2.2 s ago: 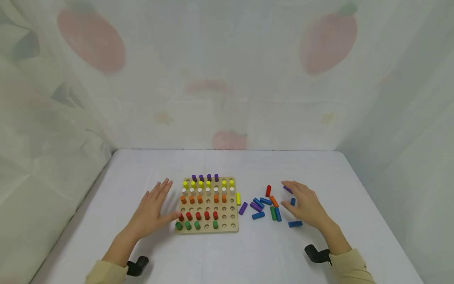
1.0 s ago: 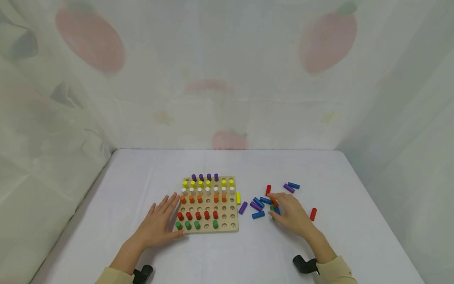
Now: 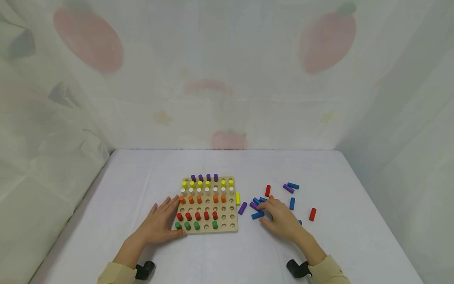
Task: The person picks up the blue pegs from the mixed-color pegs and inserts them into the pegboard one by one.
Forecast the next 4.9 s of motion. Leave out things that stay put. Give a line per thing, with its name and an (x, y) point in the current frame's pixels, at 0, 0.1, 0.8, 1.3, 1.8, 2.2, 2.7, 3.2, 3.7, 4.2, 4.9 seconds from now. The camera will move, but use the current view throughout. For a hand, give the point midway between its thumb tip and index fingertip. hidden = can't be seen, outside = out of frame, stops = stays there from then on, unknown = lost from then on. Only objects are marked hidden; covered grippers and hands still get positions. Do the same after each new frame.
blue peg: (258, 215) (258, 215) (258, 215) (257, 216) (257, 215) (257, 215) (252, 209) (243, 202) (233, 198) (220, 200) (205, 202)
right hand: (253, 216) (253, 216) (252, 217) (249, 218) (249, 217) (248, 217) (244, 211) (235, 203) (225, 200) (213, 202) (197, 205)

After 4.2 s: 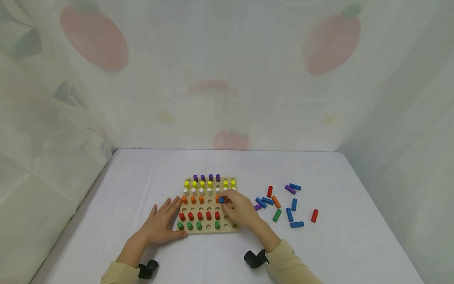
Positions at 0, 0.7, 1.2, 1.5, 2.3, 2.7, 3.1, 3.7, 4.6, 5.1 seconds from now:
blue peg: (222, 200) (207, 202) (197, 203) (192, 203) (185, 205) stops
right hand: (215, 202) (199, 204) (188, 204) (184, 206) (177, 205) (176, 205) (176, 205) (176, 206) (203, 201) (221, 199)

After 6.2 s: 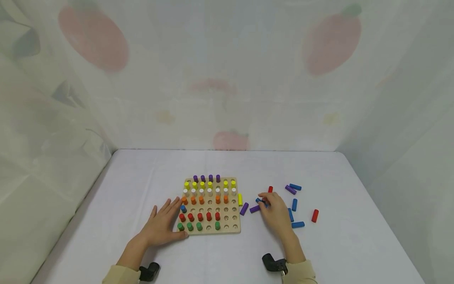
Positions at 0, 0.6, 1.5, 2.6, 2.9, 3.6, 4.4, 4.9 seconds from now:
blue peg: (259, 201) (260, 202) (260, 202) (261, 203) (259, 202) (252, 195) (241, 194) (230, 196)
right hand: (255, 201) (257, 201) (255, 204) (254, 204) (253, 203) (246, 197) (233, 195) (223, 198)

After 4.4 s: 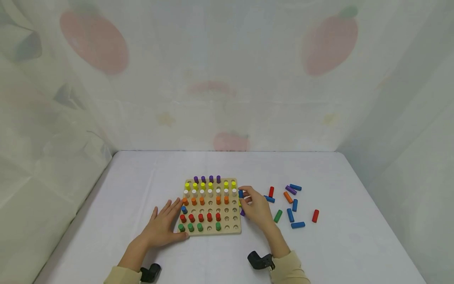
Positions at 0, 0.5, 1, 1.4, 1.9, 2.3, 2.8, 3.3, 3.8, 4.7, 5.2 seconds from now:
blue peg: (241, 194) (231, 197) (222, 201) (214, 203) (206, 205) (202, 205) (198, 205) (194, 206) (193, 208) stops
right hand: (234, 195) (223, 198) (214, 202) (206, 205) (198, 206) (194, 207) (189, 207) (186, 208) (185, 208) (192, 203) (206, 201)

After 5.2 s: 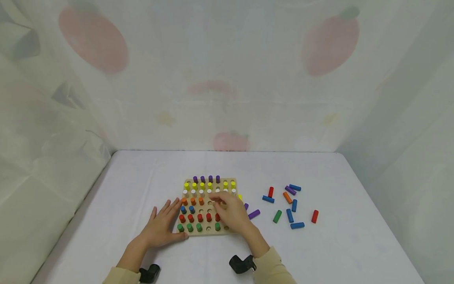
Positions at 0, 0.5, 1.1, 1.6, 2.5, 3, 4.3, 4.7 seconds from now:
right hand: (206, 202) (228, 197) (255, 195) (263, 197) (262, 200) (260, 199) (258, 199) (254, 196)

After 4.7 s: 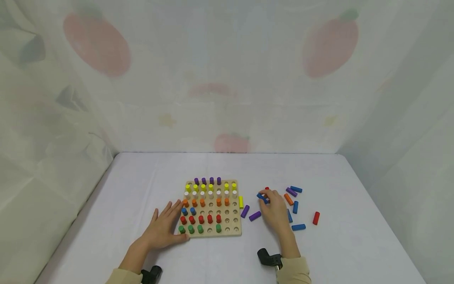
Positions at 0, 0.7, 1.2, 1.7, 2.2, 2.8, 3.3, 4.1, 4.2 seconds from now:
blue peg: (262, 198) (254, 196) (247, 195) (239, 196) (227, 199) (214, 204) (207, 206) (202, 208) (201, 208)
right hand: (255, 197) (248, 196) (240, 196) (231, 197) (220, 201) (207, 206) (199, 209) (194, 209) (194, 210)

